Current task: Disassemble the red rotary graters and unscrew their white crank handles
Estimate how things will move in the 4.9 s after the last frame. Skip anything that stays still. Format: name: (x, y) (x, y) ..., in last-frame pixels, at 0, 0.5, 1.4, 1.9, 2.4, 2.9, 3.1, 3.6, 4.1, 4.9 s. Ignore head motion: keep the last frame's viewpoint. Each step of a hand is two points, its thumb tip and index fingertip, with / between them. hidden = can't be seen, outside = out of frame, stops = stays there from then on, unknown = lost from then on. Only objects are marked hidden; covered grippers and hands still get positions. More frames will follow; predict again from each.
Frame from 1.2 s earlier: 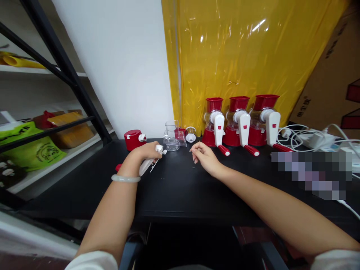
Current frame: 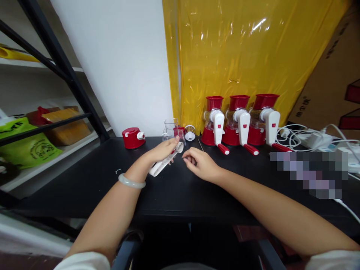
white crank handle with red grip: (164, 161) (172, 172) (181, 162) (182, 162) (182, 162) (182, 163) (184, 162) (183, 162) stops
left hand: (161, 139)/(160, 152) (168, 144)/(173, 159) (174, 150)/(172, 159) (171, 153)/(168, 160) (171, 153)/(167, 160) (171, 153)/(165, 159) (170, 152)/(165, 159) (171, 152)/(165, 159) (170, 152)/(165, 158) (168, 158)/(165, 157)
right hand: (167, 164)/(164, 163) (164, 167)/(162, 167) (171, 157)/(171, 157) stops

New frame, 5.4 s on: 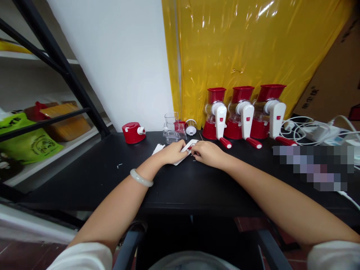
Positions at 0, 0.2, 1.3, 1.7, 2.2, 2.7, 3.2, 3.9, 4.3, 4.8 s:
left hand: (169, 155)/(166, 154) (170, 155)/(167, 154) (169, 156)/(166, 155) (169, 156)/(166, 155) (169, 156)/(166, 155) (170, 156)/(166, 156) (171, 158)/(169, 156) (172, 159)/(170, 155) (173, 159)/(172, 153) (173, 159)/(174, 154)
right hand: (177, 158)/(175, 159) (178, 158)/(176, 160) (178, 158)/(175, 160) (178, 160)/(176, 160) (178, 161)/(175, 162) (177, 152)/(174, 149) (176, 155)/(173, 147) (175, 155)/(174, 148) stops

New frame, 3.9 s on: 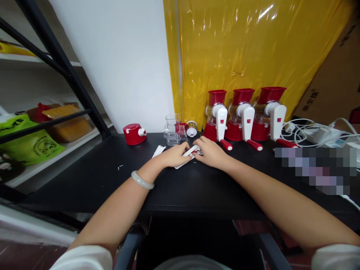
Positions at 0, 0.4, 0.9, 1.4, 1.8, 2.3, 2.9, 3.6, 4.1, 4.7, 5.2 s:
white crank handle with red grip: (187, 156) (186, 155) (187, 155) (186, 154) (186, 155) (186, 154) (186, 155) (185, 155) (186, 155) (183, 150) (145, 146)
left hand: (172, 160)/(170, 156) (173, 160)/(172, 155) (173, 160)/(175, 156) (172, 160)/(175, 154) (172, 160)/(175, 152) (172, 160)/(176, 151) (172, 162)/(175, 152) (172, 162)/(172, 160) (172, 163)/(173, 161) (168, 157)/(171, 155) (133, 150)/(132, 147)
right hand: (175, 156)/(174, 149) (175, 156)/(175, 150) (174, 156)/(176, 151) (174, 156)/(176, 152) (174, 155)/(176, 151) (174, 156)/(176, 152) (175, 157)/(176, 153) (174, 157)/(176, 153) (174, 157)/(176, 153) (174, 153)/(172, 143) (173, 153)/(171, 142)

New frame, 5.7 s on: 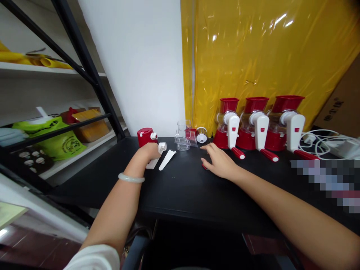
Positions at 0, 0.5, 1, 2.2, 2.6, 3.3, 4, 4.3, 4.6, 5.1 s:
white crank handle with red grip: (142, 161) (126, 171) stops
flat white crank cover strip: (167, 159) (167, 159) (164, 161) (154, 166) (159, 150) stops
clear plastic grater housing: (184, 136) (184, 136) (184, 136) (184, 136) (184, 136) (187, 135) (188, 135) (194, 147) (197, 148) (202, 143)
right hand: (184, 162)/(181, 152) (183, 162)/(181, 154) (184, 162)/(181, 153) (183, 162)/(181, 154) (183, 163)/(181, 155) (183, 162)/(183, 159) (183, 158)/(187, 135) (181, 164)/(183, 141) (183, 163)/(182, 141) (182, 156)/(192, 137)

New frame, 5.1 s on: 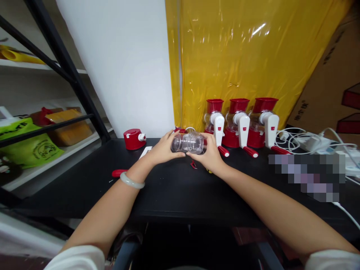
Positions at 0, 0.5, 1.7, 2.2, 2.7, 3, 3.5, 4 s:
clear plastic grater housing: (188, 143) (181, 141) (174, 147) (175, 147) (178, 148) stops
black and yellow screwdriver: (208, 168) (208, 168) (206, 149) (208, 138) (225, 127) (227, 134) stops
left hand: (166, 157)/(162, 135) (160, 151)/(155, 135) (151, 156)/(151, 141) (153, 157)/(152, 142) (155, 158)/(152, 144) (155, 158)/(153, 144) (156, 159)/(154, 143) (158, 158)/(154, 141)
right hand: (169, 156)/(179, 138) (175, 148)/(177, 138) (188, 156)/(188, 149) (192, 147)/(191, 140) (218, 127)/(222, 127) (223, 127)/(227, 130) stops

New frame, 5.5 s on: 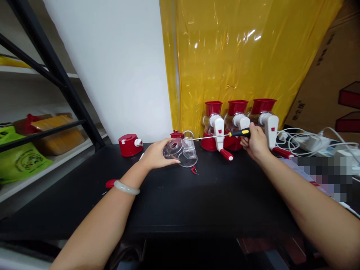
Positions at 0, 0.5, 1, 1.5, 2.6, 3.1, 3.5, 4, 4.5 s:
black and yellow screwdriver: (229, 135) (229, 134) (226, 134) (225, 133) stops
right hand: (229, 125)/(230, 132) (232, 124)/(229, 133) (226, 126)/(226, 134) (227, 127)/(223, 130) (222, 132)/(225, 134) (224, 128)/(228, 132) (222, 130)/(227, 130) (225, 128)/(227, 131) (223, 130)/(226, 132)

